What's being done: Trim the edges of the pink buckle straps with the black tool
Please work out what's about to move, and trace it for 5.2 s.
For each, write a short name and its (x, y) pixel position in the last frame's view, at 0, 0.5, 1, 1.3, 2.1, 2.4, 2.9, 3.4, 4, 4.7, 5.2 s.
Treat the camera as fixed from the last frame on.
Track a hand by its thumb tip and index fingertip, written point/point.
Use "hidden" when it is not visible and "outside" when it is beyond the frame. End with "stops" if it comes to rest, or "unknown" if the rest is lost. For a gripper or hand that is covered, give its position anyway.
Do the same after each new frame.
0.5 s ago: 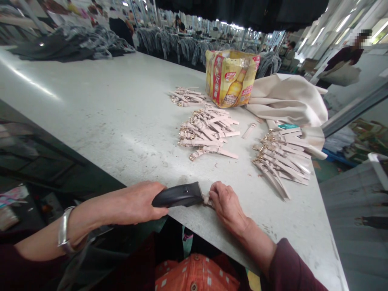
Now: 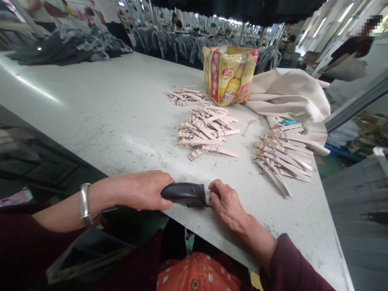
black electric trimmer: (184, 194) (186, 187) (189, 190) (189, 192) (207, 198) (202, 197) (209, 194) (208, 195) (191, 190) (173, 190) (176, 196)
pink buckle strap: (210, 199) (215, 196) (216, 199) (221, 203) (225, 204) (225, 205) (227, 203) (226, 204) (220, 203) (263, 164) hidden
left hand: (167, 207)/(161, 205) (170, 199)/(165, 199) (174, 204)/(169, 202) (173, 202)/(169, 202) (190, 204)/(184, 202) (188, 204)/(183, 203) (193, 207)/(188, 206) (195, 205)/(190, 203) (180, 203)/(172, 201) (165, 203)/(165, 202) unknown
right hand: (213, 196)/(208, 194) (221, 203)/(214, 200) (223, 205)/(213, 203) (227, 209)/(221, 204) (227, 211)/(220, 206) (226, 211)/(221, 206) (227, 210)/(221, 208) (227, 210)/(220, 206) (228, 211)/(223, 208) (266, 171)/(264, 168) (218, 150)/(220, 143)

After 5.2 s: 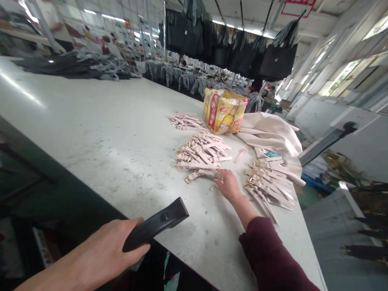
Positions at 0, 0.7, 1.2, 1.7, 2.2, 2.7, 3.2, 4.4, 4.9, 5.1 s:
black electric trimmer: (170, 221) (175, 233) (201, 226) (186, 224) (206, 223) (194, 230) (178, 223) (181, 232) stops
pink buckle strap: (207, 173) (210, 232) (217, 233) (211, 232) (221, 231) (212, 231) (207, 226) (207, 232) stops
right hand: (214, 174)/(216, 168) (218, 237)/(213, 232) (223, 241)/(217, 234) (225, 240)/(219, 235) (226, 242)/(217, 235) (220, 230)/(214, 232) (219, 228)/(214, 231) (216, 238)/(212, 239) (210, 237)/(210, 240) (210, 230)/(213, 238)

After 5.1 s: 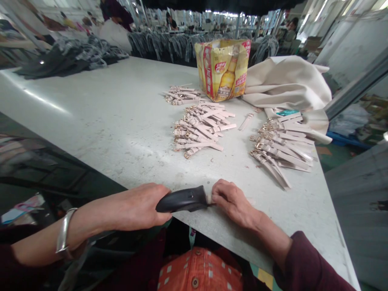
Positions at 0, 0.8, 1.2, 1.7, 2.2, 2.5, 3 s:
black electric trimmer: (182, 200) (187, 195) (183, 198) (184, 188) (201, 192) (212, 191) (201, 195)
pink buckle strap: (210, 200) (214, 198) (216, 199) (214, 198) (223, 199) (229, 200) (224, 198)
left hand: (165, 215)/(162, 216) (169, 208)/(166, 209) (166, 213)/(163, 213) (174, 203)/(167, 203) (185, 202)/(181, 198) (198, 202)/(191, 201) (183, 206)/(179, 205)
right hand: (212, 197)/(215, 204) (219, 200)/(207, 185) (224, 201)/(220, 202) (223, 203)/(219, 202) (227, 208)/(216, 186) (226, 208)/(217, 183) (229, 207)/(218, 184)

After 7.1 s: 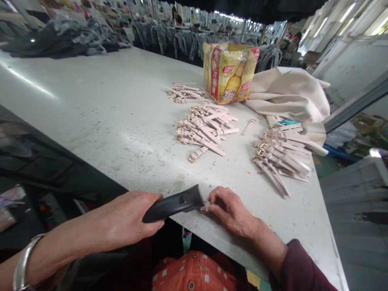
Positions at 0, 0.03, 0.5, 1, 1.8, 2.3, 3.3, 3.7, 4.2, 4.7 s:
black electric trimmer: hidden hidden hidden (162, 206) (178, 206) (190, 200) (200, 208) (198, 205) (193, 193) (191, 199)
pink buckle strap: (209, 207) (208, 207) (204, 201) (202, 206) (213, 207) (214, 209) (224, 209) (221, 209) (215, 207) (221, 209)
right hand: (209, 206)/(213, 209) (209, 209)/(213, 210) (201, 208)/(206, 205) (204, 209)/(196, 206) (214, 213)/(207, 204) (213, 214)/(209, 210) (221, 216)/(213, 185) (219, 214)/(211, 187) (220, 216)/(213, 187) (220, 215)/(213, 197)

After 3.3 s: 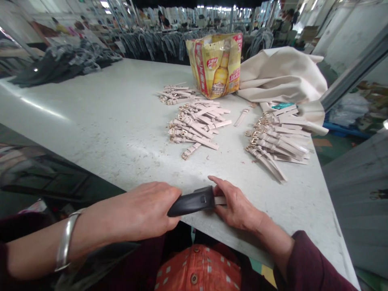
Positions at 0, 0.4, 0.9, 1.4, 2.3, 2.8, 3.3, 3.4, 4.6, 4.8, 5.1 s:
black electric trimmer: (193, 202) (189, 199) (186, 188) (184, 194) (192, 192) (178, 196) (165, 200) (163, 201) (177, 196) (182, 195) (196, 190)
pink buckle strap: (219, 200) (217, 201) (212, 200) (217, 201) (217, 195) (267, 143) hidden hidden hidden hidden hidden
pink buckle strap: (202, 141) (202, 141) (202, 141) (202, 141) (202, 141) (202, 141) (202, 141) (199, 141) (210, 193) (212, 194) (221, 194)
left hand: (174, 215)/(170, 218) (170, 211)/(167, 210) (171, 206)/(166, 209) (169, 209)/(165, 211) (175, 207)/(175, 202) unknown
right hand: (218, 208)/(207, 179) (216, 207)/(205, 181) (217, 208)/(207, 181) (217, 207)/(209, 190) (214, 204)/(209, 188) (260, 144)/(260, 148) (220, 133)/(223, 127) (207, 137)/(209, 130) (215, 197)/(208, 194) (215, 198)/(208, 194) (219, 200)/(212, 171)

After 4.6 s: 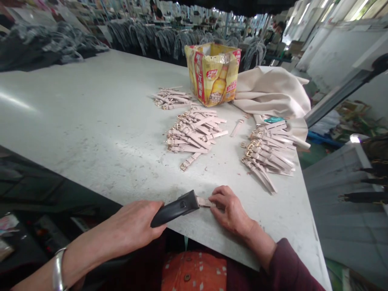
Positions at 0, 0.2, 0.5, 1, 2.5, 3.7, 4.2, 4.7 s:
black electric trimmer: (176, 209) (182, 208) (196, 203) (188, 202) (178, 204) (175, 214) (181, 210) (180, 210)
pink buckle strap: (207, 203) (209, 204) (218, 204) (215, 204) (209, 204) (207, 208) stops
left hand: (161, 224)/(157, 226) (167, 223)/(163, 225) (181, 214)/(179, 217) (173, 214)/(170, 216) (163, 218)/(158, 220) (160, 234)/(157, 236) (163, 227)/(162, 230) (163, 227)/(160, 230)
right hand: (213, 208)/(206, 205) (213, 209)/(206, 205) (217, 211)/(210, 183) (216, 211)/(209, 184) (216, 210)/(207, 198) (212, 212)/(206, 215) (208, 209)/(205, 211) (208, 202)/(210, 209)

